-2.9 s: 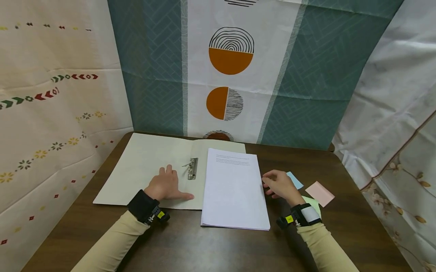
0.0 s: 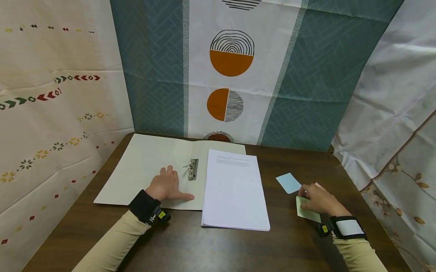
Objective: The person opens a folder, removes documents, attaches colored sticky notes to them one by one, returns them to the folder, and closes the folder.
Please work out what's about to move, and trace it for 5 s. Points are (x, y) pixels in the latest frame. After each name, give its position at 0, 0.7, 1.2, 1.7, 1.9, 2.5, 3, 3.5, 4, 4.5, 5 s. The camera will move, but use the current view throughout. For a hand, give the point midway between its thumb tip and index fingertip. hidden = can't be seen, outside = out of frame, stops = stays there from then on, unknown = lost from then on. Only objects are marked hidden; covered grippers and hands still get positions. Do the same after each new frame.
green sticky note: (308, 209) (305, 208) (303, 203) (298, 196) (291, 194) (274, 186) (256, 184) (238, 181) (236, 183) (233, 176) (232, 168)
left hand: (179, 190) (178, 184) (178, 182) (186, 182) (193, 183) (206, 183) (217, 181) (230, 182) (231, 181) (226, 175) (221, 168)
right hand: (299, 202) (300, 196) (299, 191) (295, 185) (289, 183) (274, 177) (255, 176) (240, 175) (237, 176) (241, 171) (245, 169)

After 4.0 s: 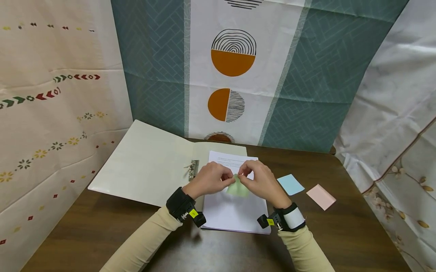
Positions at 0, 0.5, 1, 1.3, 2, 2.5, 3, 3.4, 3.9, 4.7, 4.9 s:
green sticky note: (238, 187) (235, 180) (233, 171) (236, 172) (239, 175) (242, 182) (248, 196) (251, 203) stops
left hand: (231, 183) (227, 176) (222, 169) (225, 169) (229, 165) (229, 172) (234, 185) (237, 194) stops
right hand: (238, 177) (242, 172) (246, 171) (245, 168) (248, 171) (249, 178) (254, 190) (256, 198) (258, 202) (245, 196) (248, 198)

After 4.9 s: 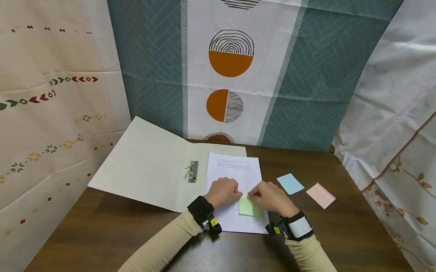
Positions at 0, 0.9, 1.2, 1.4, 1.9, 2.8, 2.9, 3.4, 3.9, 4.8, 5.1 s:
left hand: (234, 195) (234, 196) (238, 194) (246, 190) (245, 195) (244, 197) (243, 196) (237, 195) stops
right hand: (248, 198) (252, 198) (255, 204) (257, 204) (258, 203) (258, 202) (258, 203) (255, 203) (250, 193) (271, 188) (275, 189)

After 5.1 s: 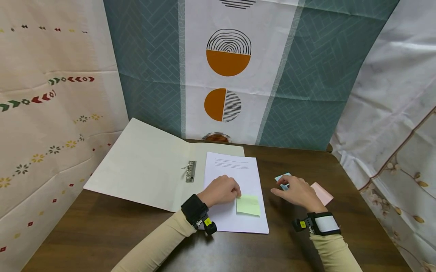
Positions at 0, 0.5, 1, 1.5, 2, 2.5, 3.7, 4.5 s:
blue sticky note: (284, 181) (284, 181) (285, 183) (285, 183) (285, 184) (284, 185) (286, 173) (278, 175)
right hand: (273, 188) (280, 182) (286, 180) (286, 181) (288, 178) (288, 176) (289, 161) (281, 163)

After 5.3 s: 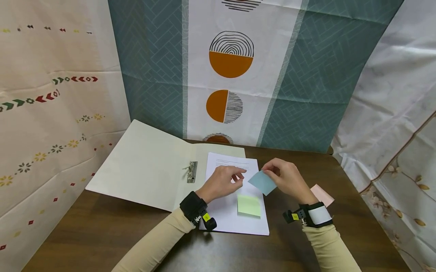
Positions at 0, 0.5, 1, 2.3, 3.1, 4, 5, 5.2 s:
blue sticky note: (263, 182) (254, 185) (250, 186) (244, 175) (236, 175) (230, 176) (226, 184) (225, 186)
left hand: (242, 177) (246, 180) (242, 181) (231, 164) (228, 165) (219, 164) (215, 174) (215, 175)
right hand: (263, 172) (252, 176) (250, 175) (257, 172) (249, 172) (239, 170) (234, 180) (234, 180)

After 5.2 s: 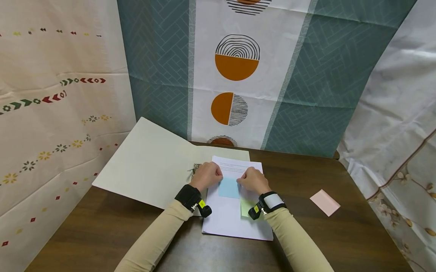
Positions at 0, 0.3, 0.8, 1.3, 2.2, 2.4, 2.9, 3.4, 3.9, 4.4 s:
left hand: (219, 178) (219, 179) (219, 180) (218, 180) (219, 180) (219, 180) (219, 180) (228, 177) stops
right hand: (238, 183) (238, 184) (238, 183) (227, 175) (233, 178) (227, 179) (239, 185) (242, 189) stops

